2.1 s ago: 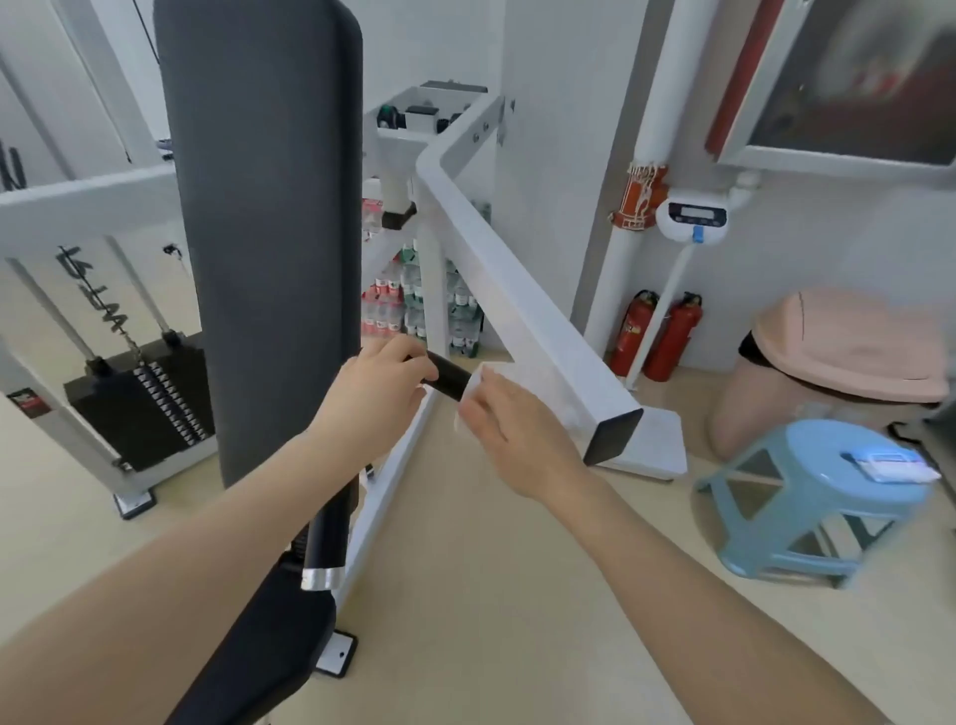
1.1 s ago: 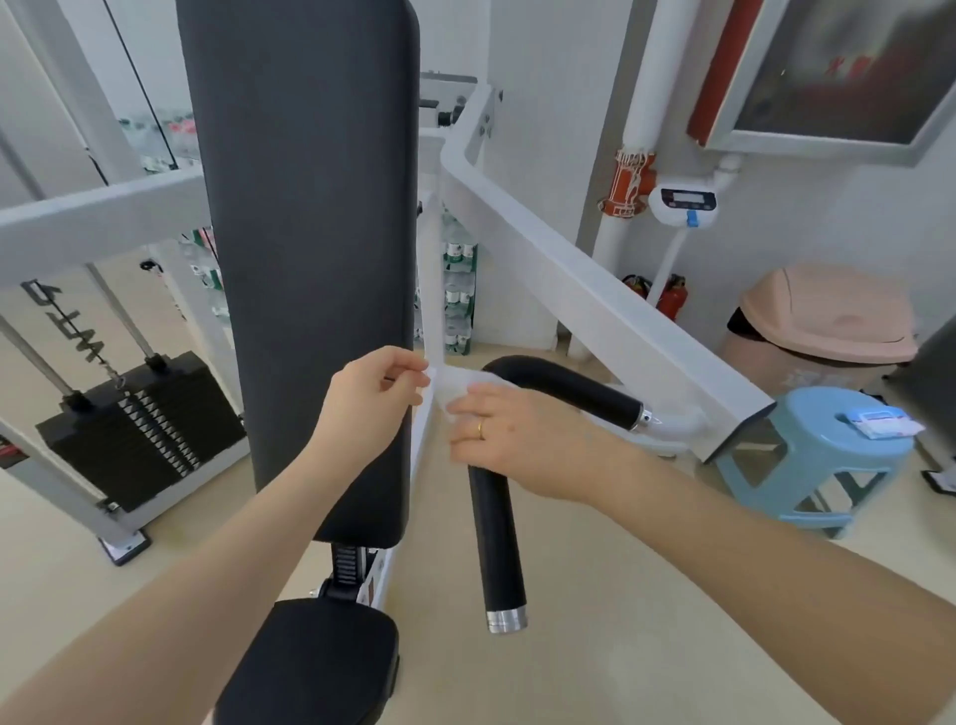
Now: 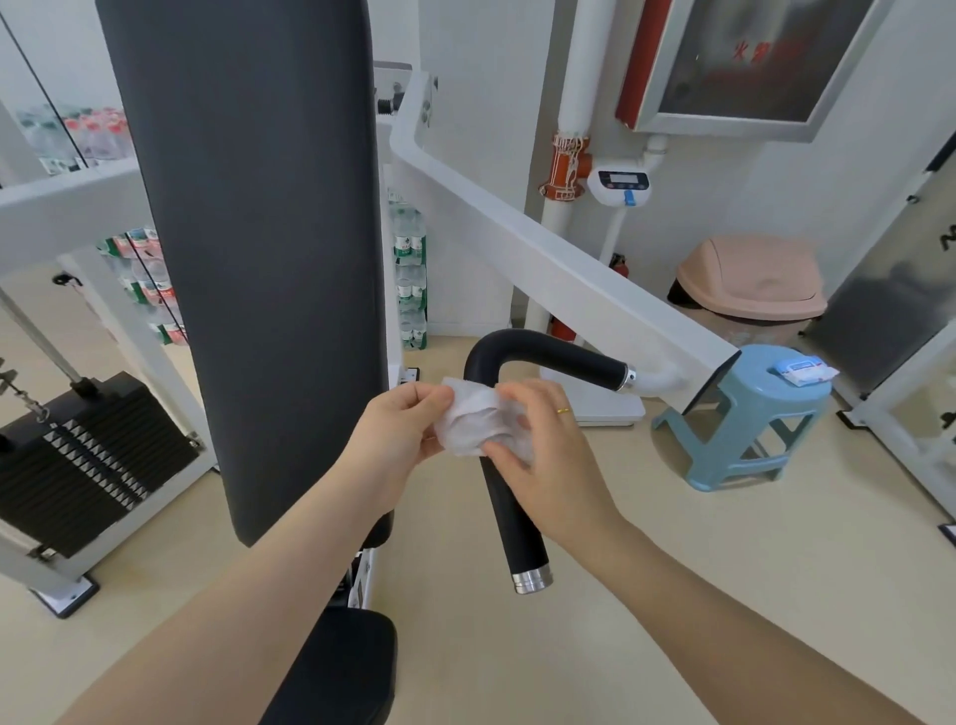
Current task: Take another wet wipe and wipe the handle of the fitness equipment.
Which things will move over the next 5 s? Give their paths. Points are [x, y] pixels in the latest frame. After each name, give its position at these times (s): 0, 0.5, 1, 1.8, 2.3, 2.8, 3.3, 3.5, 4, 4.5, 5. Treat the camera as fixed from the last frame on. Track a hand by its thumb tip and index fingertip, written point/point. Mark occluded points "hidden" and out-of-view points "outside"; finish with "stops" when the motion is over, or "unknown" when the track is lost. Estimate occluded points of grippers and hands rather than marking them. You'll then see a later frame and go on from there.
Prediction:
white wet wipe: [478, 419] [484, 442] [521, 557] [500, 445] [486, 373] [533, 387] [493, 373] [509, 518] [534, 564] [197, 708] outside
left hand: [448, 388]/[461, 403] [461, 409]/[453, 395] [480, 429]/[486, 422] [439, 455]/[454, 445] [451, 393]/[456, 382] [478, 389]/[474, 361] [437, 438]/[451, 424] [469, 448]/[490, 438] [491, 512]/[500, 481] [150, 665]/[190, 612] outside
right hand: [483, 432]/[486, 389] [473, 397]/[469, 407] [482, 506]/[489, 502] [484, 494]/[478, 485] [466, 379]/[440, 338] [532, 340]/[518, 326] [468, 446]/[433, 401] [497, 530]/[475, 453] [517, 494]/[483, 507] [192, 622]/[122, 669] outside

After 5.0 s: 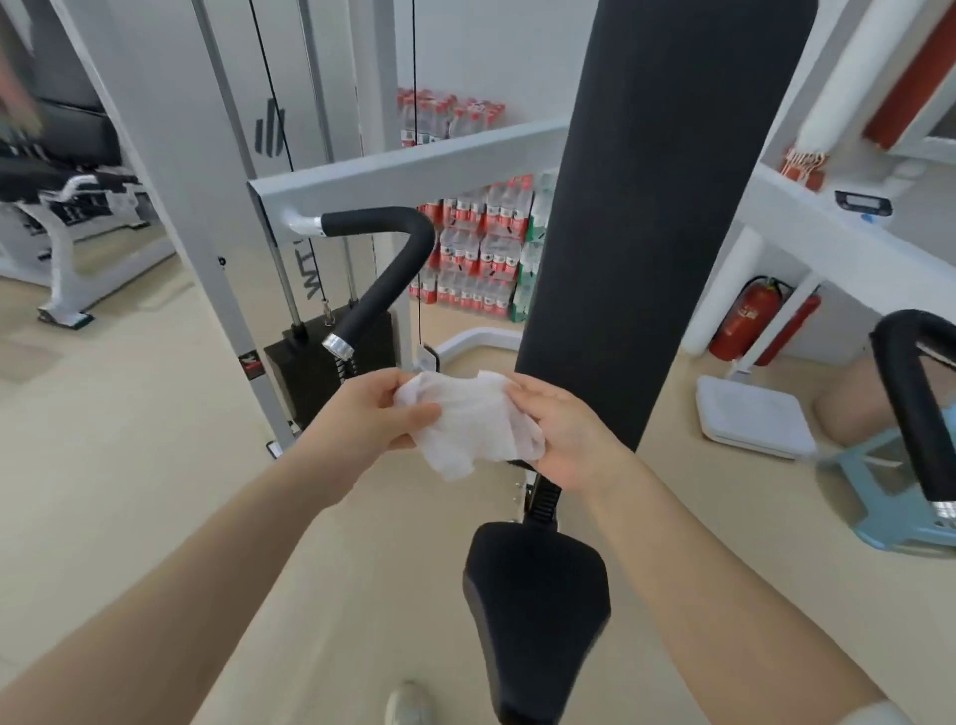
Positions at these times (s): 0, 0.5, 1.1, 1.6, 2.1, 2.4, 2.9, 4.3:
white wet wipe: [469, 422] [406, 205] [356, 238] [368, 233] [389, 277] [408, 279] [344, 354] [415, 248]
left hand: [435, 411]/[440, 402] [319, 220]/[336, 199] [308, 251]/[312, 229] [310, 254]/[306, 235] [363, 259]/[379, 257] [367, 277]/[383, 262] [323, 285]/[343, 279] [356, 212]/[382, 221]
right hand: [505, 390]/[482, 378] [418, 179]/[410, 177] [352, 227]/[373, 211] [379, 223]/[379, 210] [372, 272]/[375, 271] [389, 259]/[393, 264] [332, 338]/[333, 332] [401, 261]/[441, 222]

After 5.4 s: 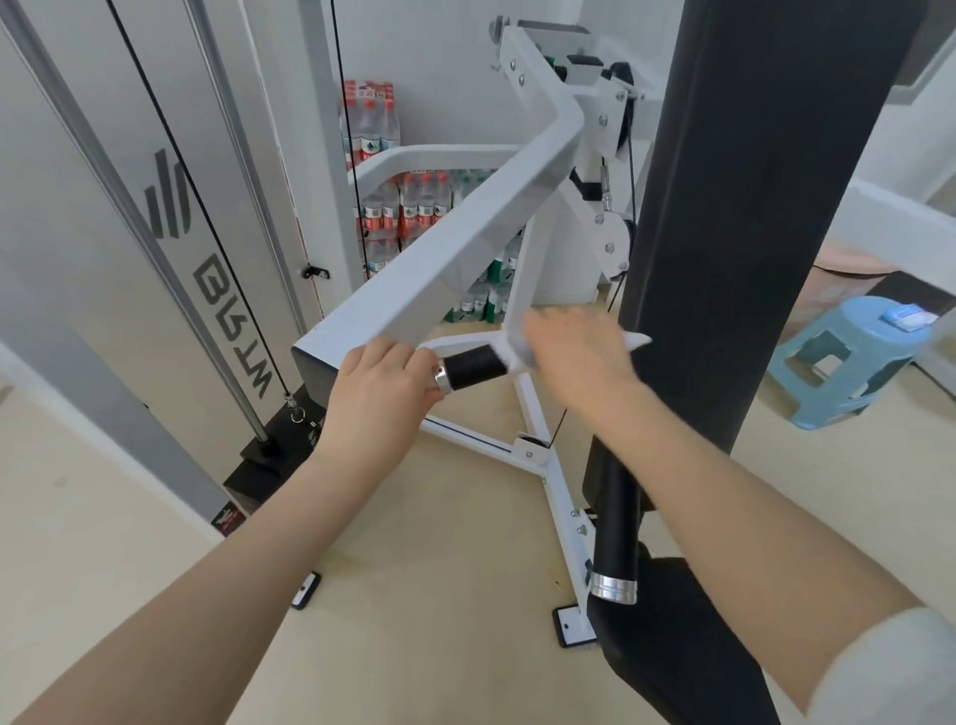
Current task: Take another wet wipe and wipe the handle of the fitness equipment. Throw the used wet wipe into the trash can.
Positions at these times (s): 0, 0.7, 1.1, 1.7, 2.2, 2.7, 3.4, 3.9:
white wet wipe: [517, 347] [625, 498] [613, 505] [608, 542] [599, 504] [590, 430] [873, 675] outside
left hand: [422, 416]/[414, 389] [554, 453]/[579, 447] [527, 478]/[558, 472] [608, 532]/[602, 504] [581, 537]/[598, 531] [561, 548]/[575, 533] [887, 698]/[905, 673] outside
right hand: [542, 340]/[533, 334] [585, 494]/[569, 494] [614, 596]/[568, 485] [646, 649]/[584, 506] [612, 520]/[557, 457] [573, 466]/[572, 443] outside/[790, 647] outside

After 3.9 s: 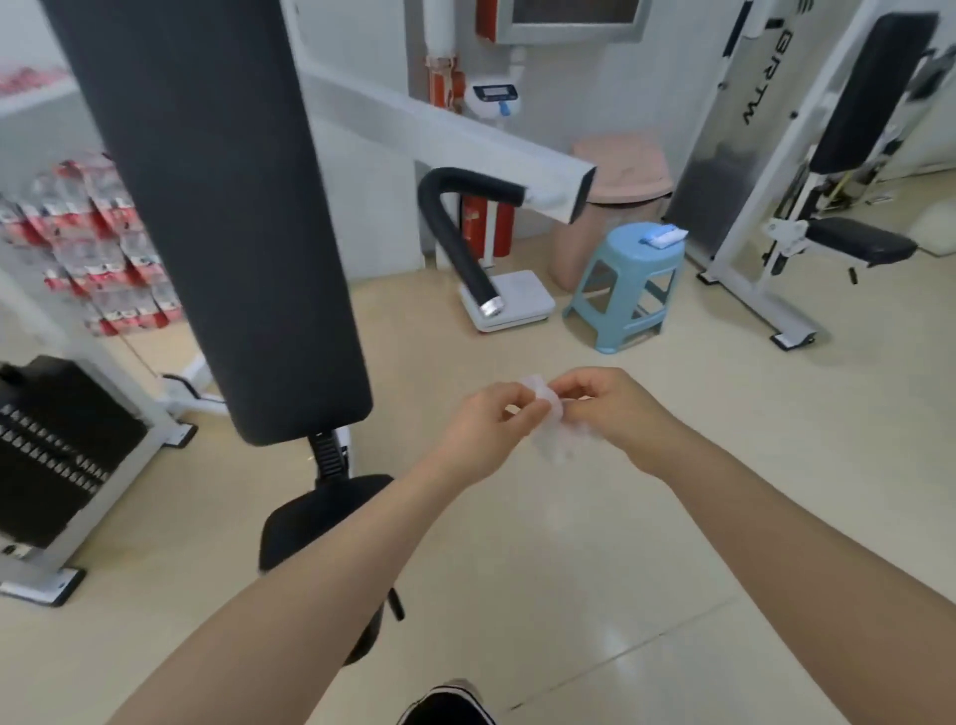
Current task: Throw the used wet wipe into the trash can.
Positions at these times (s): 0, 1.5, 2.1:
white wet wipe: [550, 416] [706, 119] [663, 121]
left hand: [547, 400]/[543, 414] [702, 119]/[703, 115] [660, 118]/[663, 118]
right hand: [550, 405]/[538, 402] [716, 124]/[706, 113] [661, 118]/[658, 123]

